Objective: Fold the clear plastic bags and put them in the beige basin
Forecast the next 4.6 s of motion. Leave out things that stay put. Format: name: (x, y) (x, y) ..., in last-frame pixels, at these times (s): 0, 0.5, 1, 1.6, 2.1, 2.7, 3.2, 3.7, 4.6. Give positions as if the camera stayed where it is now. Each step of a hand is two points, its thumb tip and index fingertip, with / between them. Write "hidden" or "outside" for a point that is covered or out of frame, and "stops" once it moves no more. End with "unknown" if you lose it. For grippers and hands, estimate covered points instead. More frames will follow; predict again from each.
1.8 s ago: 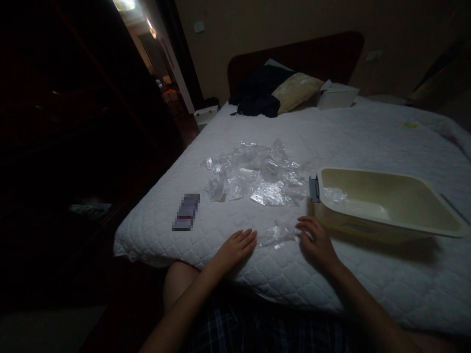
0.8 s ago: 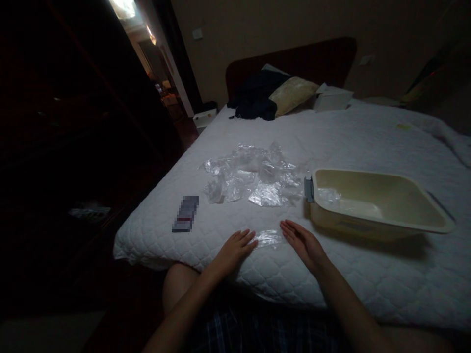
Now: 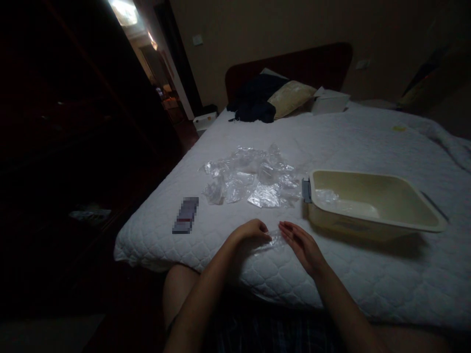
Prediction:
small folded clear plastic bag: (271, 240) (256, 221) (256, 228) (255, 229) (255, 230) (265, 233) (264, 232) (260, 229) (263, 222)
left hand: (270, 239)/(266, 240) (255, 221)/(255, 223) (256, 222)/(255, 222) (257, 224)/(257, 224) (256, 225)/(255, 228) (247, 219)/(250, 214) (261, 229)/(261, 222) (258, 226)/(255, 219) (262, 228)/(260, 226)
right hand: (295, 228)/(286, 224) (289, 219)/(286, 213) (265, 223)/(264, 214) (260, 228)/(261, 217) (260, 229)/(259, 224) (270, 221)/(269, 220) (268, 222)/(271, 220) (265, 223)/(265, 221) (271, 218)/(268, 217)

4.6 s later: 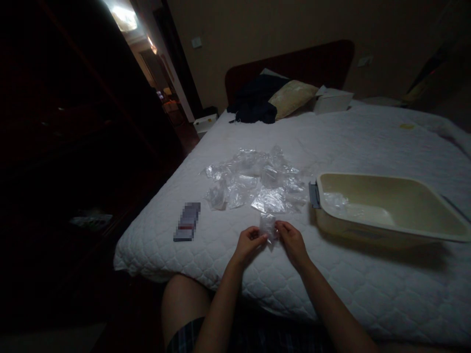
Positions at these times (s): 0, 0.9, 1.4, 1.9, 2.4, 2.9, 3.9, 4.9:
small folded clear plastic bag: (269, 229) (297, 212) (347, 188) (335, 199) (340, 201) (333, 201) (331, 203) hidden
right hand: (277, 225)/(274, 224) (302, 215)/(304, 212) (347, 188)/(353, 189) (334, 200)/(339, 194) (332, 190)/(335, 192) (326, 201)/(324, 197) (317, 197)/(315, 198) (308, 178)/(301, 173)

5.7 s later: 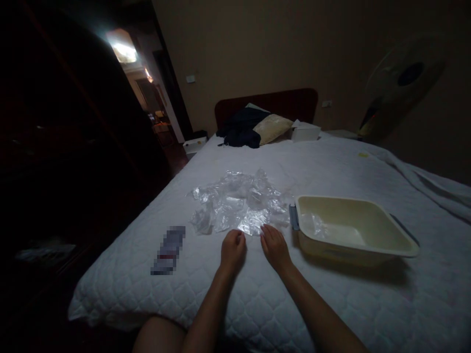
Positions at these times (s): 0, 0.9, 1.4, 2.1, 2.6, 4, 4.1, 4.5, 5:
clear plastic glove-shaped bag: (252, 222) (258, 233) (249, 246) (247, 256) (259, 259) (246, 258) (247, 255) (249, 268) (250, 271)
left hand: (244, 237)/(246, 237) (241, 237)/(244, 237) (244, 244)/(246, 241) (231, 236)/(237, 237) (239, 245)/(242, 234) unknown
right hand: (264, 237)/(261, 228) (270, 233)/(268, 235) (254, 240)/(254, 241) (259, 238)/(258, 246) (263, 234)/(259, 240) (263, 235)/(260, 240) (266, 233)/(263, 240) (270, 232)/(266, 241) (263, 236)/(262, 235)

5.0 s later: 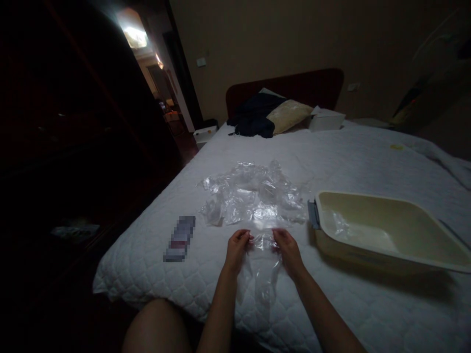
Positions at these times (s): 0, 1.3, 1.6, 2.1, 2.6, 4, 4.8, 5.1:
left hand: (249, 232)/(249, 232) (246, 244)/(240, 256) (237, 240)/(235, 254) (252, 259)/(252, 257) (295, 288)/(299, 278) (297, 317)/(290, 275) (292, 309)/(285, 277) (296, 314)/(290, 276)
right hand: (277, 231)/(275, 230) (287, 252)/(287, 247) (286, 252)/(287, 248) (297, 244)/(294, 247) (306, 251)/(303, 251) (294, 254)/(290, 258) (297, 249)/(296, 243) (295, 253)/(294, 247)

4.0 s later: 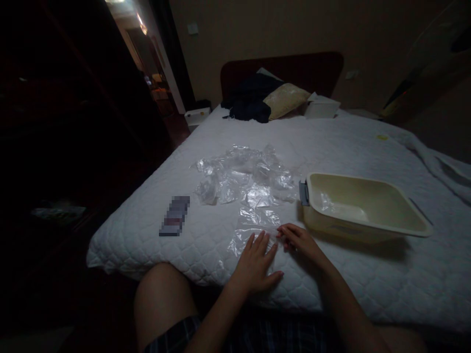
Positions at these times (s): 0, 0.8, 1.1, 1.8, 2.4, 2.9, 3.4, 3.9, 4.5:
left hand: (283, 276)/(279, 245) (279, 270)/(274, 246) (282, 274)/(278, 245) (285, 277)/(282, 248) (284, 272)/(277, 244) (279, 266)/(270, 242) (279, 267)/(273, 243) (239, 242)/(241, 238) (223, 256)/(221, 260)
right hand: (283, 227)/(279, 231) (286, 223)/(285, 219) (284, 227)/(283, 223) (274, 227)/(277, 224) (275, 222)/(276, 225) (278, 218)/(277, 224) (275, 226)/(278, 227) (278, 223)/(283, 222) (237, 263)/(238, 260)

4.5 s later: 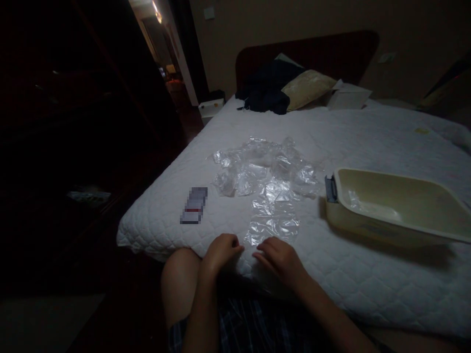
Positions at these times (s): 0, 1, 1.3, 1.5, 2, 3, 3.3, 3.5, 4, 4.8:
left hand: (243, 247)/(239, 250) (236, 230)/(238, 234) (239, 236)/(248, 228) (246, 236)/(251, 229) (252, 238)/(253, 232) (250, 232)/(251, 234) unknown
right hand: (259, 254)/(259, 252) (244, 258)/(239, 257) (258, 237)/(253, 236) (267, 232)/(264, 227) (272, 239)/(266, 227) (289, 215)/(286, 213) (300, 207)/(298, 207) (297, 209)/(295, 210) (299, 214)/(296, 211) (300, 217)/(298, 218)

